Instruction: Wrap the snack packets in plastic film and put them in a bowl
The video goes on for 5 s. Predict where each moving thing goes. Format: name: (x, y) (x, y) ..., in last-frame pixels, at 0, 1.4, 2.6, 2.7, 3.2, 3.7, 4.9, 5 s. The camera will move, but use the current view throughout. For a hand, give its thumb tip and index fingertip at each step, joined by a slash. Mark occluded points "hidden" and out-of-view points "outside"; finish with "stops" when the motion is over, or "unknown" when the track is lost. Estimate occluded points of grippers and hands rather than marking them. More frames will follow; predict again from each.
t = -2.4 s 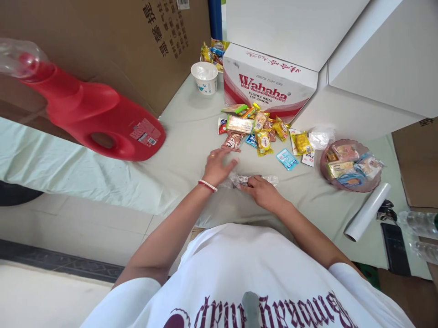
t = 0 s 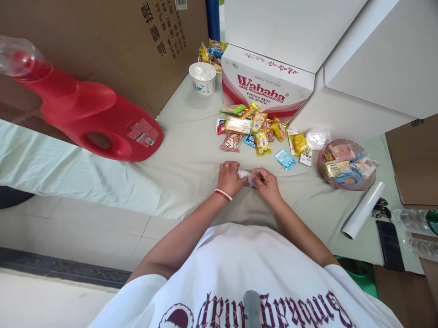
dark brown snack packet: (244, 177) (333, 158) stops
clear plastic film sheet: (246, 178) (333, 158) stops
clear plastic film sheet: hidden hidden (326, 141) (302, 168) (265, 191) (266, 194) (257, 225) (256, 224)
left hand: (245, 177)/(241, 169) (212, 200)/(206, 193) (224, 201)/(224, 201) (240, 196)/(240, 197) (263, 192)/(257, 195) (250, 191)/(243, 194) (247, 204)/(250, 206) (247, 204)/(251, 204)
right hand: (253, 176)/(249, 175) (334, 148)/(329, 146) (328, 141)/(324, 143) (302, 165)/(302, 166) (268, 198)/(268, 188) (285, 191)/(286, 195) (285, 210)/(273, 202) (279, 211)/(268, 204)

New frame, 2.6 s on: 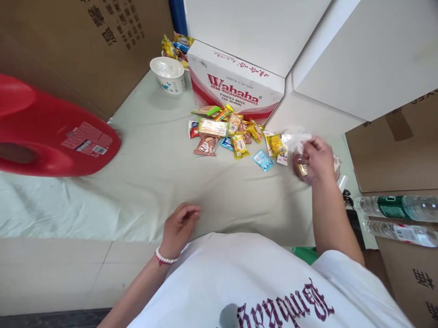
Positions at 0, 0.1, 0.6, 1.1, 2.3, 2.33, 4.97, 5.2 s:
clear plastic film sheet: (298, 142) (279, 169) (244, 196) (246, 199) (236, 235) (236, 234) (260, 207) (255, 204)
left hand: (200, 212)/(201, 212) (218, 206)/(219, 206) (243, 198)/(237, 201) (228, 198)/(221, 202) (224, 215)/(228, 215) (224, 215)/(229, 213) (259, 249)/(258, 254) (243, 232)/(246, 235)
right hand: (300, 143)/(297, 144) (278, 167)/(278, 168) (248, 204)/(248, 192) (264, 194)/(265, 198) (264, 215)/(252, 207) (258, 217)/(248, 210) (247, 187)/(250, 190) (241, 184)/(245, 188)

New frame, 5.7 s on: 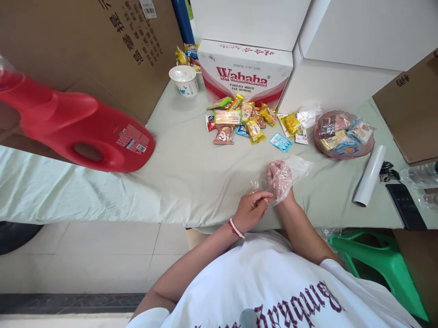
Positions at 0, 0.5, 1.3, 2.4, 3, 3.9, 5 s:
clear plastic film sheet: (281, 179) (285, 176) (258, 185) (262, 177) (263, 183) (261, 178) (256, 184)
left hand: (271, 199)/(275, 199) (266, 194)/(267, 196) (223, 184)/(220, 185) (221, 188)/(236, 184) (228, 194)/(223, 196) (242, 182)/(248, 176) (243, 196)/(236, 172)
right hand: (268, 162)/(273, 166) (277, 163)/(280, 168) (287, 160)/(290, 164) (292, 160)/(292, 150) (307, 207)/(300, 187) (228, 235)/(221, 224) unknown

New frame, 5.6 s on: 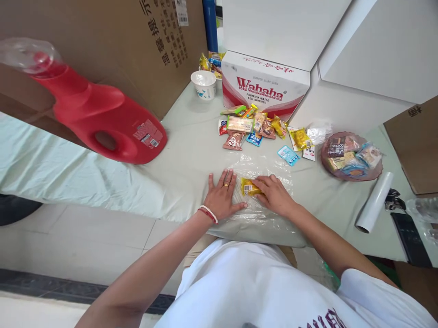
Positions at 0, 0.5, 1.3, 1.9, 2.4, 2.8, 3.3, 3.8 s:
clear plastic film sheet: (261, 196) (261, 196) (258, 183) (257, 181) (254, 185) (254, 186) (255, 186) (266, 183)
left hand: (247, 203)/(238, 175) (230, 195)/(240, 185) (227, 184)/(228, 185) (237, 191)/(254, 183) (231, 187)/(238, 175) (227, 191)/(232, 197) (233, 185)/(230, 188) (252, 196)/(255, 183)
right hand: (256, 195)/(252, 182) (273, 220)/(267, 205) (279, 175)/(277, 178) (260, 164)/(260, 159) (262, 197)/(247, 194) (259, 198)/(245, 194) (257, 199)/(245, 194) (276, 186)/(277, 177)

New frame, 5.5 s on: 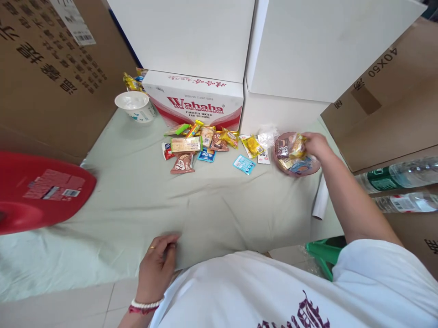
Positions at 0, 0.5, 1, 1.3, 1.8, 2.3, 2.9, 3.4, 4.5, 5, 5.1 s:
clear plastic film sheet: hidden (272, 134) (267, 135) (252, 169) (231, 205) (236, 215) (207, 218) (196, 212) (207, 229) (209, 241) (211, 241)
left hand: (172, 244)/(179, 240) (174, 246)/(177, 242) (173, 247)/(176, 243) (187, 234)/(192, 232) (229, 215)/(227, 219) (223, 233)/(219, 233) (214, 237)/(209, 243) (209, 247)/(212, 251) (194, 218)/(198, 225) (189, 228)/(183, 226) (196, 229)/(186, 215)
right hand: (306, 143)/(301, 136) (286, 128)/(284, 127) (272, 132)/(276, 130) (254, 173)/(259, 178) (239, 204)/(247, 208) (243, 211)/(246, 212) (235, 211)/(229, 212) (209, 233)/(213, 224) (220, 237)/(220, 224) (215, 209)/(222, 212) (214, 213)/(222, 216)

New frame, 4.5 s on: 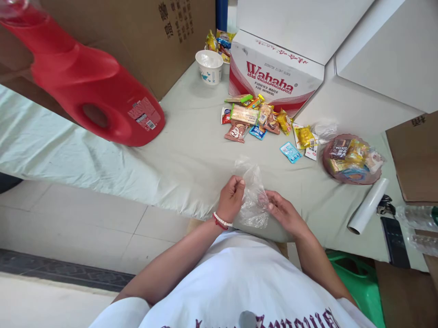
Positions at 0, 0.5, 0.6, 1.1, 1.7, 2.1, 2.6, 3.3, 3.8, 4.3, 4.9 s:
clear plastic film sheet: (251, 194) (247, 206) (250, 207) (257, 188) (256, 190) (256, 189) (254, 188) (251, 187) (259, 181) (262, 185) (273, 175)
left hand: (245, 180)/(242, 188) (232, 189)/(227, 185) (239, 191)/(234, 175) (241, 167)/(241, 177) (240, 168)/(245, 169) (240, 168)/(246, 167) (240, 168)/(244, 167) (252, 180)/(255, 186) (260, 188)/(259, 187) (253, 181)/(247, 185) (268, 171)/(264, 174)
right hand: (265, 205)/(260, 196) (262, 180)/(263, 186) (261, 183)/(263, 189) (272, 189)/(270, 201) (266, 167)/(270, 159) (264, 170)/(264, 171) (261, 168)/(261, 169) (258, 181)/(253, 182) (268, 188)/(268, 181) (280, 185)/(280, 185) (288, 179)/(274, 172)

